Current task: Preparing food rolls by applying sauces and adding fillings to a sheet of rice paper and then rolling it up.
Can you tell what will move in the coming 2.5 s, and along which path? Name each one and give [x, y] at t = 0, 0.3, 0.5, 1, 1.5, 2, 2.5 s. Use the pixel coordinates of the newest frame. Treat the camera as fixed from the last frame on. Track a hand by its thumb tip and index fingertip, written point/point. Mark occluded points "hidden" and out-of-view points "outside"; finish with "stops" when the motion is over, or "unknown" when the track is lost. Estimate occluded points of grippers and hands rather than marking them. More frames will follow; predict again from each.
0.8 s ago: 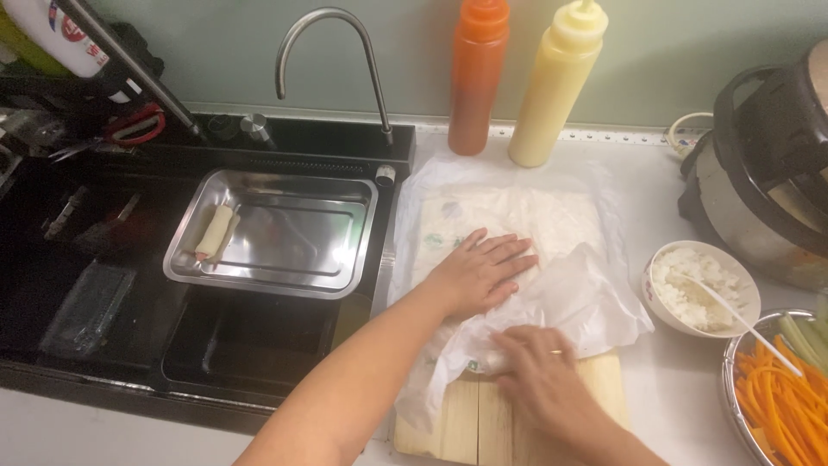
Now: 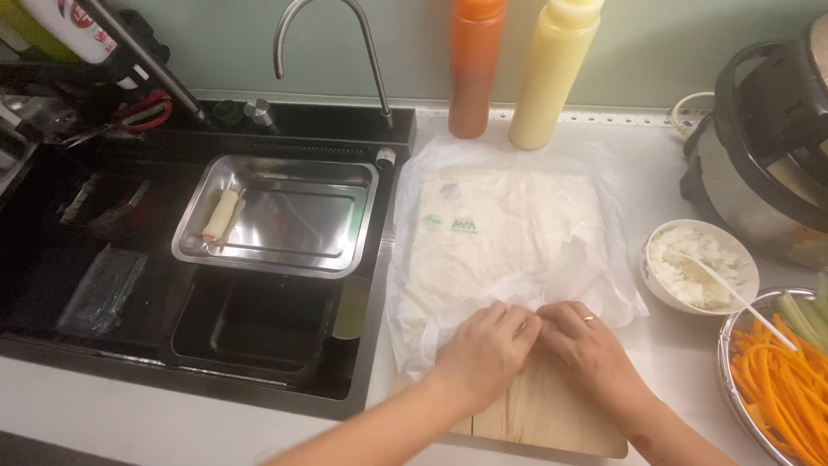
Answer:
white plastic bag sheet with green logo: [511, 256] [514, 254] [516, 256] [519, 254] [518, 248] [517, 244] [514, 239]
white food roll: hidden [528, 331] [531, 330] [535, 325] [523, 321] [524, 312] [523, 299]
left hand: [523, 349]/[528, 331] [512, 335]/[515, 322] [514, 338]/[515, 324] [514, 335]/[521, 318] [514, 320]/[513, 310] [503, 325]/[519, 303] [502, 318]/[508, 291]
right hand: [548, 353]/[529, 329] [542, 346]/[525, 314] [549, 350]/[534, 312] [554, 341]/[538, 303] [542, 323]/[525, 305] [551, 334]/[527, 300] [567, 327]/[536, 294]

